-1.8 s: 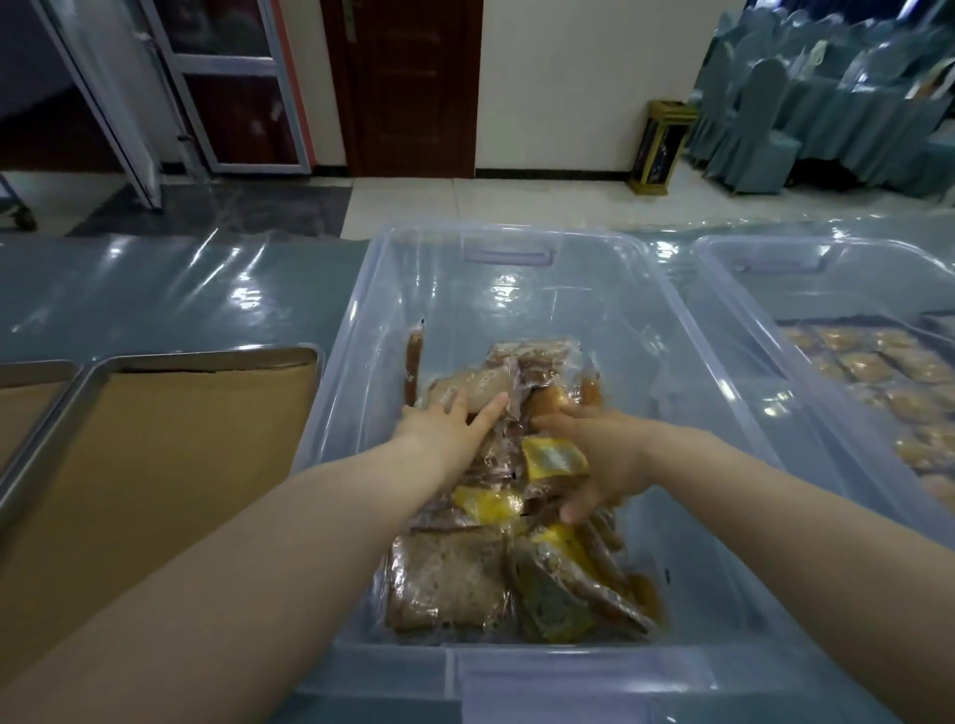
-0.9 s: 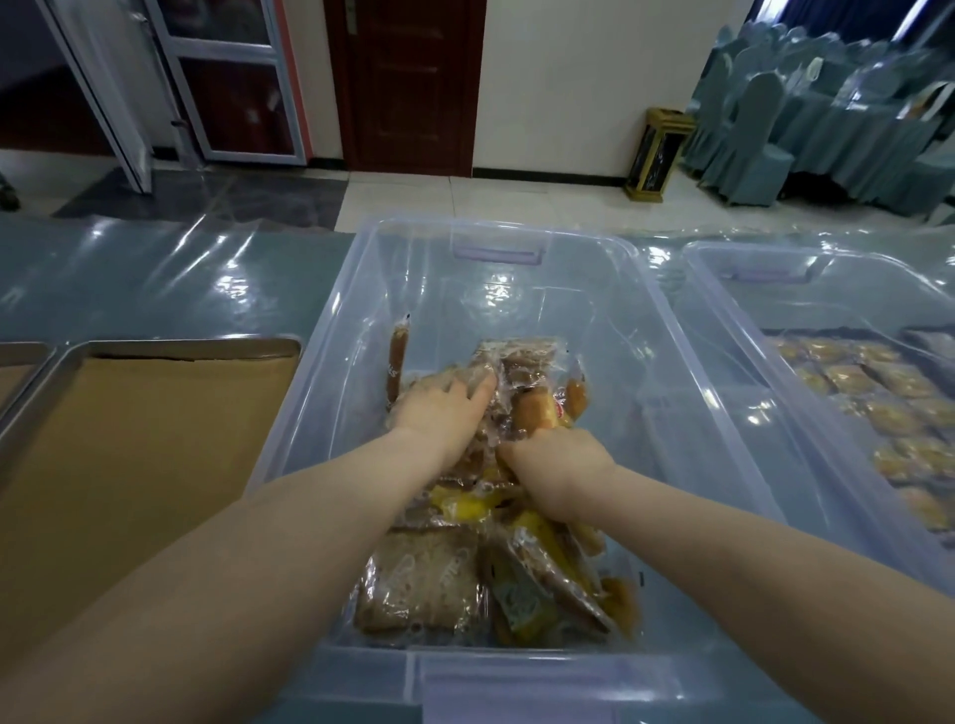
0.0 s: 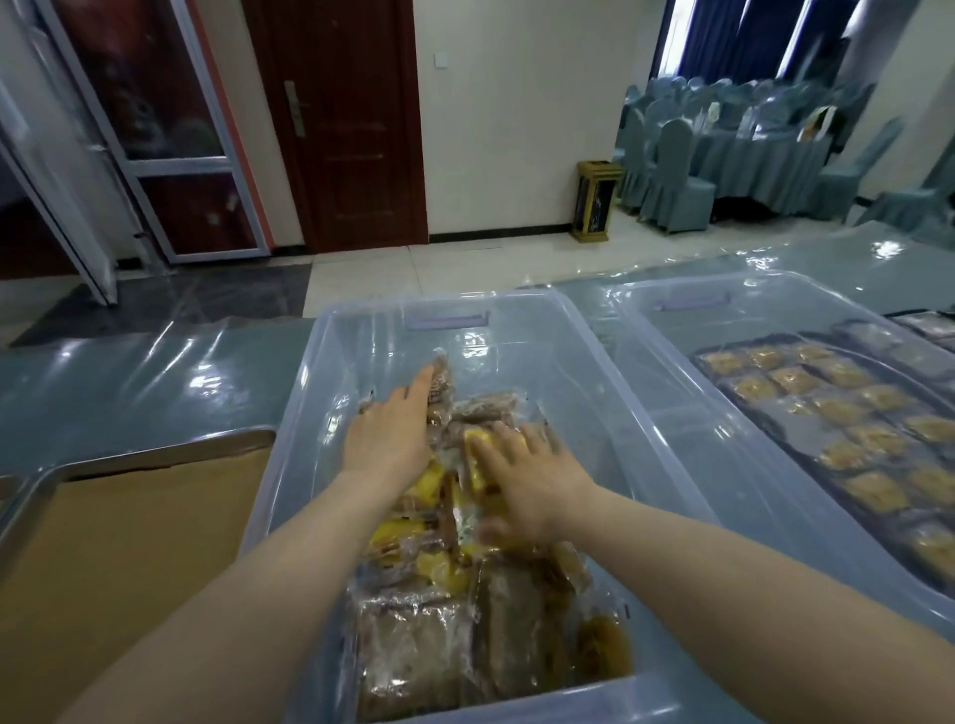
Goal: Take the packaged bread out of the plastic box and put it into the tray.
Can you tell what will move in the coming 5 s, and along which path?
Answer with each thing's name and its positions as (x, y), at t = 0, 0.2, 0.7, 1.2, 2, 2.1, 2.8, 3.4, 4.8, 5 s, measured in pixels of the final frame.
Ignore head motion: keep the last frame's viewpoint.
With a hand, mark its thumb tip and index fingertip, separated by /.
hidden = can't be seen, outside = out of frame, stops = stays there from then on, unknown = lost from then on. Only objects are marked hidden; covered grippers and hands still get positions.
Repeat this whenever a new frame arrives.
bunch of wrapped brown bread slices: (418, 400) (415, 399) (409, 350) (187, 371) outside outside outside stops
bunch of wrapped yellow cake slices: (489, 470) (496, 482) (475, 438) (361, 380) (9, 705) (31, 716) outside outside stops
wrapped brown bread slice with label: (486, 411) (486, 411) (486, 411) (486, 411) (486, 411) (486, 411) (486, 411) (486, 411) (467, 415) (461, 419)
wrapped brown bread slice: (367, 430) (367, 430) (367, 430) (367, 430) (367, 430) (367, 430) (367, 430) (367, 430) (413, 435) (409, 433)
wrapped yellow cake slice: (427, 484) (427, 484) (427, 484) (427, 484) (427, 484) (427, 484) (427, 484) (427, 484) (448, 466) (447, 461)
left hand: (410, 425)/(428, 352) (405, 425)/(423, 353) (397, 392)/(405, 304) (159, 448)/(155, 332) outside outside outside (77, 592)/(115, 534) (455, 490)/(436, 429) (440, 485)/(431, 429)
right hand: (476, 521)/(479, 438) (484, 569)/(452, 467) (505, 475)/(443, 422) (397, 429)/(309, 338) outside outside outside (364, 526)/(331, 511) (496, 447)/(468, 401) (494, 435)/(456, 397)

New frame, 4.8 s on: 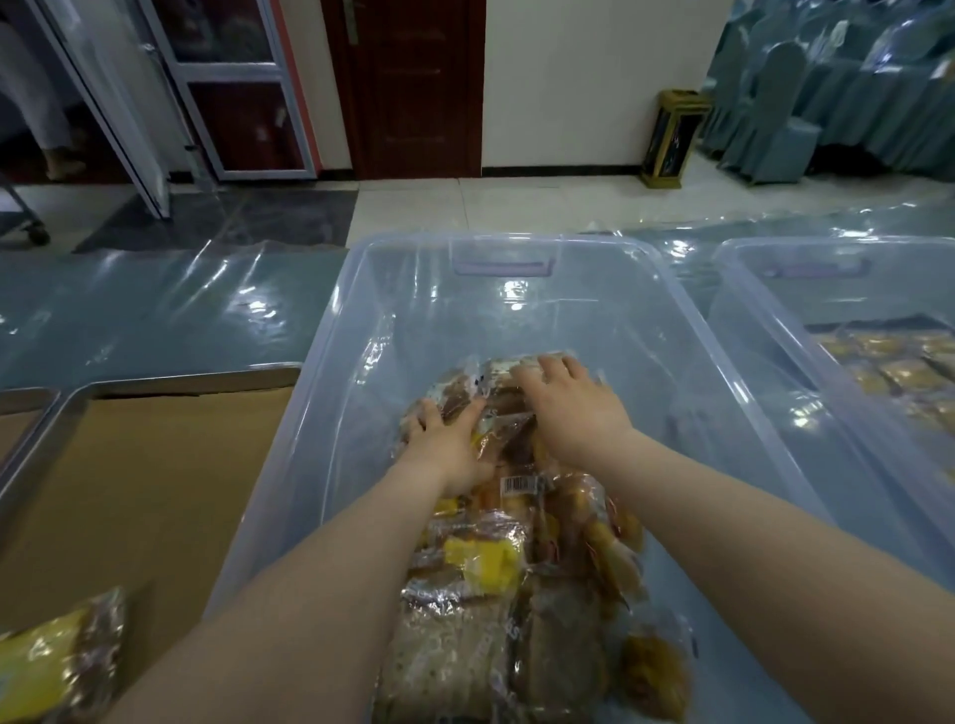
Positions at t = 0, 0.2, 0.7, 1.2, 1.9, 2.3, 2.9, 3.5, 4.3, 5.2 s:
wrapped brown bread slice with label: (515, 379) (507, 381) (504, 386) (563, 353) (440, 103) outside outside outside outside outside
wrapped brown bread slice: (452, 396) (449, 392) (449, 393) (492, 354) (249, 184) outside outside outside stops
wrapped yellow cake slice: (489, 436) (488, 429) (487, 430) (520, 392) (211, 307) outside outside outside outside hidden
left hand: (495, 465)/(480, 393) (479, 457)/(473, 392) (451, 451)/(457, 421) (458, 403)/(470, 369) (64, 297)/(109, 192) outside outside outside outside outside
right hand: (549, 424)/(520, 366) (546, 408)/(507, 359) (545, 401)/(515, 375) (602, 331)/(589, 299) (428, 170)/(405, 101) outside outside outside outside outside

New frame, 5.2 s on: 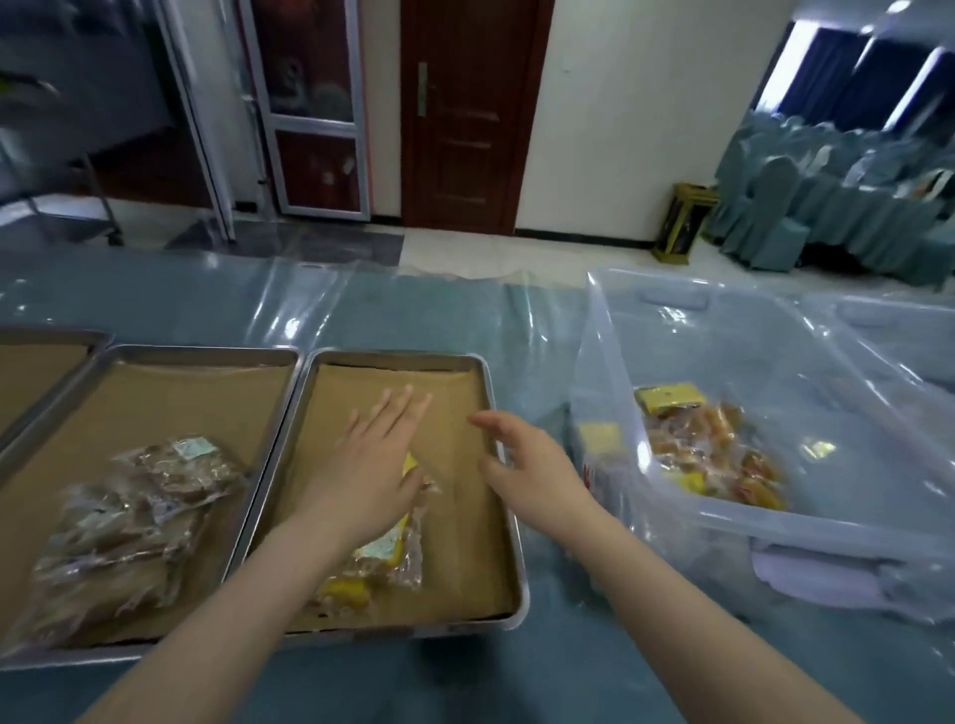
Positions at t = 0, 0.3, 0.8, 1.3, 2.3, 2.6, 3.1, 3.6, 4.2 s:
bunch of wrapped yellow cake slices: (678, 451) (678, 451) (678, 451) (678, 451) (689, 477) (668, 410) (624, 462) (608, 435) (645, 385)
wrapped yellow cake slice with dark spot: (670, 397) (670, 397) (670, 397) (670, 397) (670, 397) (670, 397) (639, 396) (640, 394) (663, 358)
left hand: (429, 455)/(425, 377) (543, 393)/(540, 318) (646, 445)/(679, 370) (658, 467)/(663, 390) (676, 438)/(672, 433) (647, 373)/(647, 371) (641, 454)/(623, 412) (622, 468)/(621, 417) (635, 380)/(624, 371)
right hand: (478, 453)/(465, 412) (564, 394)/(539, 348) (691, 447)/(662, 427) (730, 455)/(701, 425) (731, 414)/(712, 401) (692, 380)/(676, 365) (646, 414)/(640, 380) (655, 402)/(641, 391) (682, 360)/(676, 365)

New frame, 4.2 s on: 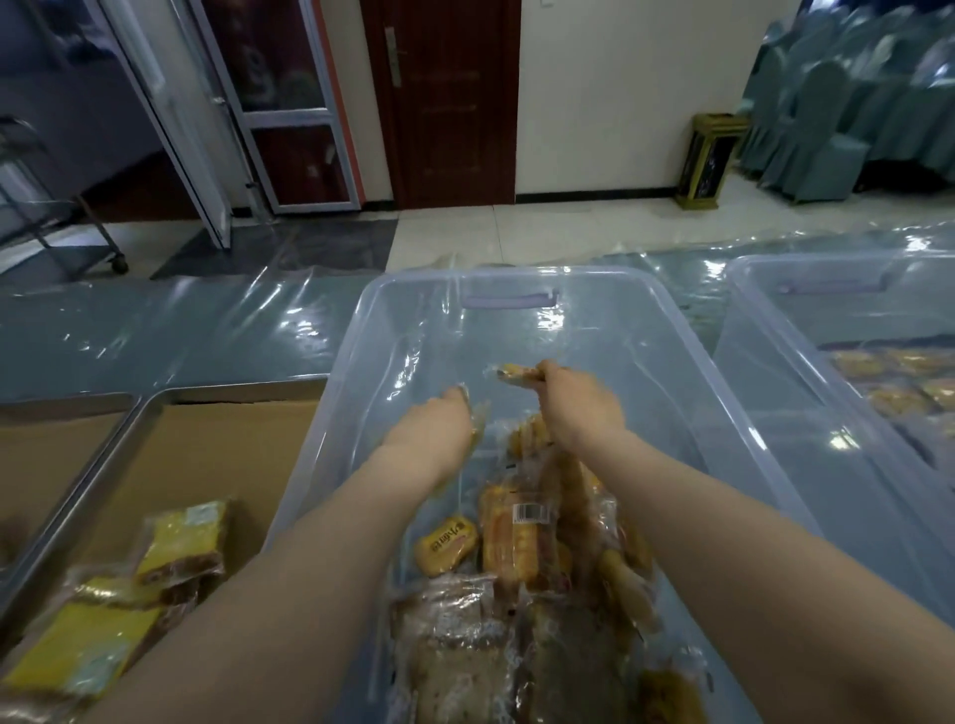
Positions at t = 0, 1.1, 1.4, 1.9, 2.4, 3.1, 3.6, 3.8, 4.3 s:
bunch of wrapped yellow cake slices: (463, 425) outside outside (1, 616) (20, 592) (33, 595) (43, 598) stops
wrapped yellow cake slice with dark spot: (519, 375) outside outside (136, 604) (161, 576) (194, 579) stops
bunch of large wrapped brown bread slices: (510, 669) (510, 669) (510, 669) (510, 669) (510, 669) (510, 669) (510, 669) (510, 669) (505, 693)
left hand: (452, 419)/(451, 402) outside outside (28, 680)/(38, 589) (50, 665)/(23, 545) outside (307, 561)/(327, 471) (405, 534)/(424, 455) (416, 542)/(425, 472)
right hand: (544, 376)/(544, 380) outside outside (52, 669)/(95, 593) (100, 621)/(151, 543) (3, 482)/(16, 457) (509, 490)/(498, 470) (560, 498)/(548, 476) (547, 682)/(422, 574)

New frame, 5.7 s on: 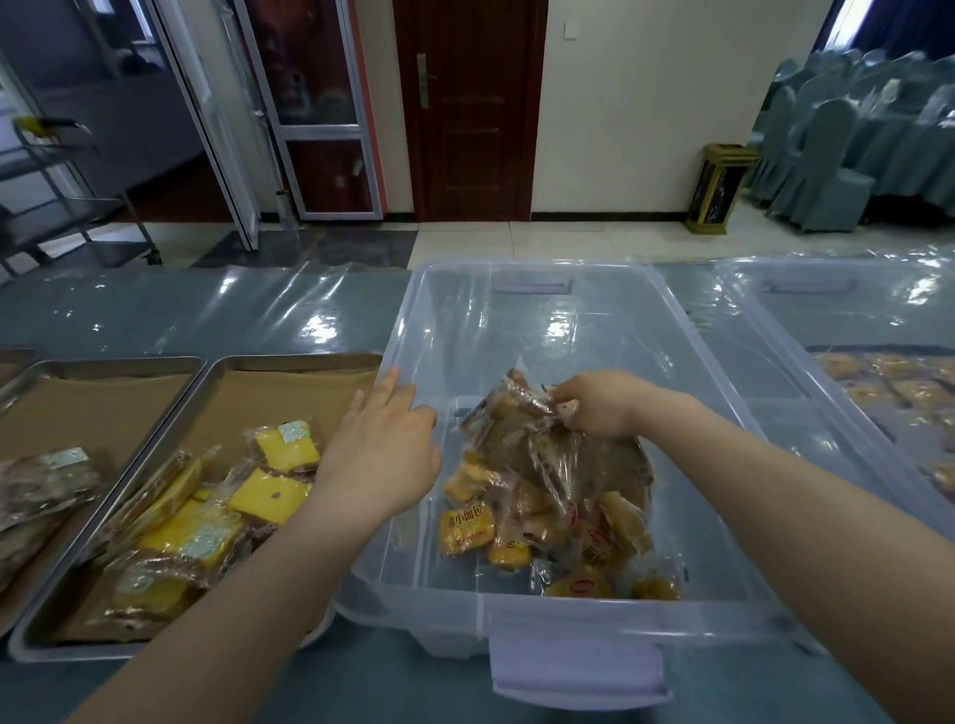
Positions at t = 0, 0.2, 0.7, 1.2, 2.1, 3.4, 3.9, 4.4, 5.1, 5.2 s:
bunch of large wrapped brown bread slices: (555, 448) (553, 409) (488, 329) (5, 353) outside outside hidden hidden hidden hidden
left hand: (443, 434)/(435, 405) (443, 431)/(438, 393) (376, 387)/(354, 303) (56, 441)/(1, 358) outside (120, 417)/(138, 367) (422, 476)/(434, 414) (440, 467)/(469, 381) (557, 500)/(528, 417) (553, 499)/(516, 416)
right hand: (562, 411)/(540, 396) (568, 378)/(552, 363) (541, 312)/(520, 282) (214, 330)/(191, 299) outside (278, 399)/(277, 373) (572, 434)/(560, 421) (569, 382)/(565, 350) (583, 492)/(558, 402) (576, 510)/(551, 409)

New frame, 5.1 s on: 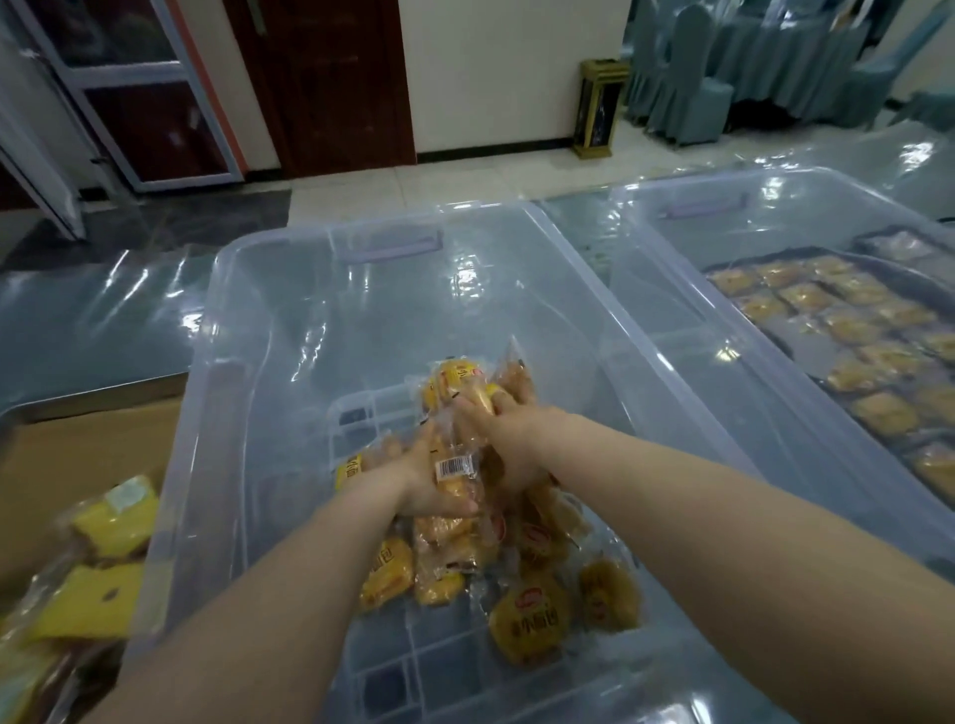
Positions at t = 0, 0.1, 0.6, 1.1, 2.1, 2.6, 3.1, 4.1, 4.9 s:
bunch of small wrapped golden buns: (451, 485) (448, 485) (425, 482) (407, 458) (428, 465) (393, 371) (46, 291) hidden outside
bunch of small wrapped golden buns: (485, 418) (485, 417) (466, 427) (451, 420) (482, 442) (475, 382) (330, 268) outside outside
left hand: (474, 510)/(428, 413) (470, 508)/(413, 414) (437, 510)/(398, 459) (415, 469)/(385, 439) (408, 474)/(404, 438) (383, 380)/(368, 353) (144, 285)/(65, 248) unknown
right hand: (502, 492)/(458, 391) (497, 517)/(451, 401) (493, 506)/(439, 402) (473, 417)/(447, 404) (493, 464)/(452, 410) (488, 363)/(458, 335) (332, 257)/(301, 127) unknown

